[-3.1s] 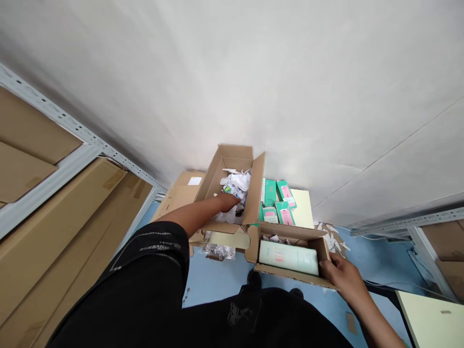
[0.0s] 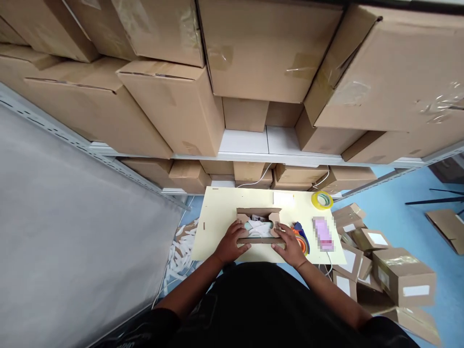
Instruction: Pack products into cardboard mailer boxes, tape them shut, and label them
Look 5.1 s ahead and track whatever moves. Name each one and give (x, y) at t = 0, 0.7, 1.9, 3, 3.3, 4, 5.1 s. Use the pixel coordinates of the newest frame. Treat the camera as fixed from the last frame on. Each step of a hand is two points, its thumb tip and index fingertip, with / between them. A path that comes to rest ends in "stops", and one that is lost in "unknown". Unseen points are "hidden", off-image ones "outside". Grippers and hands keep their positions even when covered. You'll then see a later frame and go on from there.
blue and orange tape dispenser: (299, 239) (299, 239) (298, 236) (255, 223) (261, 224) (266, 224) (261, 221)
left hand: (249, 245)/(249, 233) (246, 232)/(250, 222) (251, 232)/(259, 228) (242, 222)/(244, 226) (225, 225)/(229, 226) (232, 227)/(236, 228) (255, 241)/(249, 213)
right hand: (273, 244)/(274, 231) (274, 230)/(277, 222) (303, 237)/(301, 231) (269, 228)/(260, 213) (274, 229)/(264, 213) (278, 229)/(269, 213) (276, 225)/(264, 210)

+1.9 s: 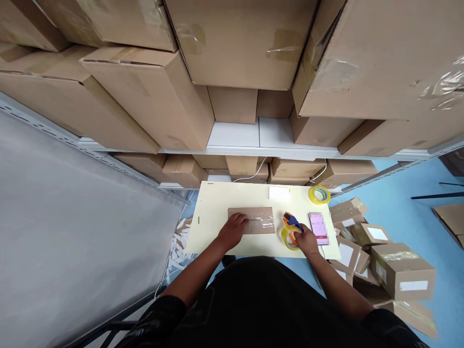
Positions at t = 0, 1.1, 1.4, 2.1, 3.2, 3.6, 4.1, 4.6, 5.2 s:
small cardboard mailer box: (252, 220) (243, 226) (245, 224) (245, 224) (248, 223) (252, 221) stops
blue and orange tape dispenser: (291, 231) (246, 219) (252, 220) (257, 220) (252, 217) (262, 217) (301, 217) (286, 221) (294, 233)
left hand: (243, 227)/(251, 223) (233, 218)/(236, 221) (217, 220)/(221, 221) (226, 221)/(230, 223) (247, 236)/(241, 209) stops
right hand: (297, 232)/(295, 227) (260, 224)/(251, 209) (265, 225)/(256, 208) (270, 224)/(260, 209) (268, 220)/(256, 205) (276, 222)/(266, 206) (313, 222)/(304, 207) (294, 225)/(287, 211) (300, 231)/(295, 226)

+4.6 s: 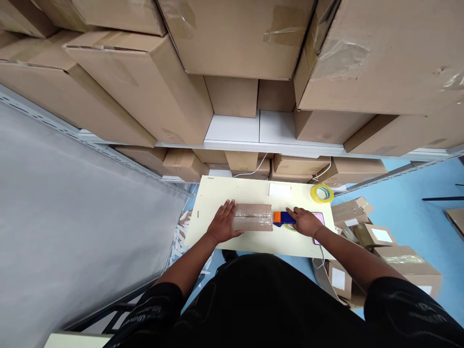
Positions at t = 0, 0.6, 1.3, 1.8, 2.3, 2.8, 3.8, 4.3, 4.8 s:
blue and orange tape dispenser: (285, 218) (293, 231) (282, 226) (286, 220) (280, 225) (282, 225) (296, 254) (292, 248) (274, 268)
left hand: (242, 232)/(237, 204) (242, 232)/(237, 204) (229, 234)/(223, 214) (229, 218)/(229, 216) (224, 215)/(223, 220) (207, 239)/(210, 235) (292, 239)/(292, 245) (282, 225)/(280, 224) (268, 222)/(270, 221)
right hand: (294, 223)/(286, 208) (299, 229)/(295, 224) (280, 235)/(281, 219) (266, 220)/(267, 221) (275, 220)/(276, 220) (288, 229)/(289, 230) (296, 263)/(300, 241) (292, 254)/(295, 235) (275, 272)/(276, 257)

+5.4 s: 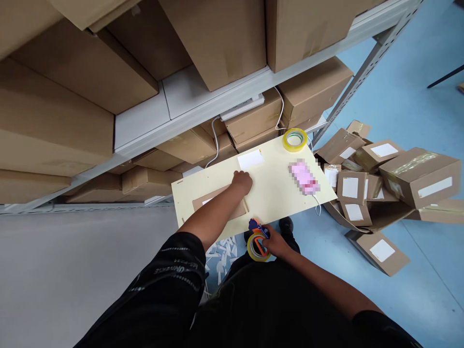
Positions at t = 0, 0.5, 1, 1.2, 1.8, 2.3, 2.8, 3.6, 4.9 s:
small cardboard mailer box: (221, 206) (222, 208) (226, 201) (223, 201) (223, 200) (224, 192) (219, 202) (221, 188) (217, 199)
blue and orange tape dispenser: (258, 241) (259, 239) (254, 201) (247, 193) (255, 202) (257, 225) (250, 195) (254, 223) (268, 215)
left hand: (250, 191)/(250, 186) (198, 224)/(213, 203) (227, 225)/(214, 201) (233, 222)/(213, 204) (237, 222)/(231, 197) (246, 206)/(230, 186) (226, 219)/(221, 196) (237, 193)/(217, 182) (230, 220)/(220, 194)
right hand: (264, 242)/(261, 227) (266, 242)/(261, 227) (261, 203)/(258, 193) (251, 193)/(248, 184) (259, 203)/(254, 192) (264, 228)/(262, 211) (256, 195)/(249, 186) (262, 228)/(260, 211) (273, 215)/(265, 205)

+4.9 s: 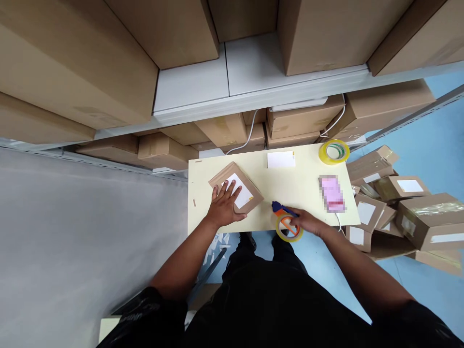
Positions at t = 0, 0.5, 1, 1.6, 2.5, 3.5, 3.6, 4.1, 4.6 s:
small cardboard mailer box: (236, 190) (241, 190) (238, 187) (241, 187) (248, 179) stops
blue and orange tape dispenser: (287, 221) (267, 226) (278, 197) (278, 185) hidden (264, 215) (264, 217) (257, 230) (292, 208)
left hand: (244, 216)/(241, 187) (250, 218)/(244, 186) (240, 206)/(237, 186) (229, 212)/(241, 190) (260, 205)/(251, 176) (261, 204)/(251, 177) (262, 204)/(251, 177) (262, 202)/(252, 176) (258, 206)/(249, 181)
right hand: (291, 223)/(282, 209) (270, 228)/(267, 212) (281, 197)/(272, 190) (282, 189)/(274, 182) unknown

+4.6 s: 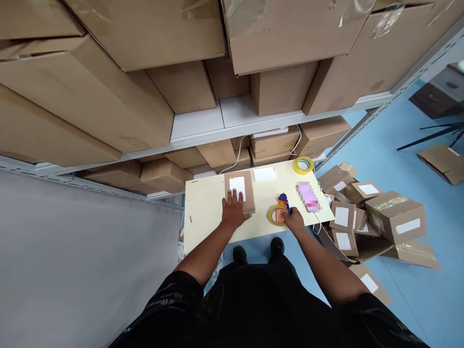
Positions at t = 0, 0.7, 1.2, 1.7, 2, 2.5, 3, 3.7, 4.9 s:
small cardboard mailer box: (239, 191) (237, 195) (240, 203) stops
white shipping label: (265, 174) (265, 174) (265, 174) (265, 174) (265, 174) (265, 174) (265, 174) (263, 175) (274, 169)
left hand: (250, 214)/(240, 193) (250, 213)/(239, 197) (232, 188)/(228, 185) (221, 203)/(223, 210) (221, 194)/(226, 201) (221, 209)/(220, 208) (215, 189)/(219, 191) (255, 176)/(253, 174) (275, 162)/(276, 167)
right hand: (284, 214)/(286, 213) (285, 216)/(283, 211) (257, 213)/(255, 218) unknown

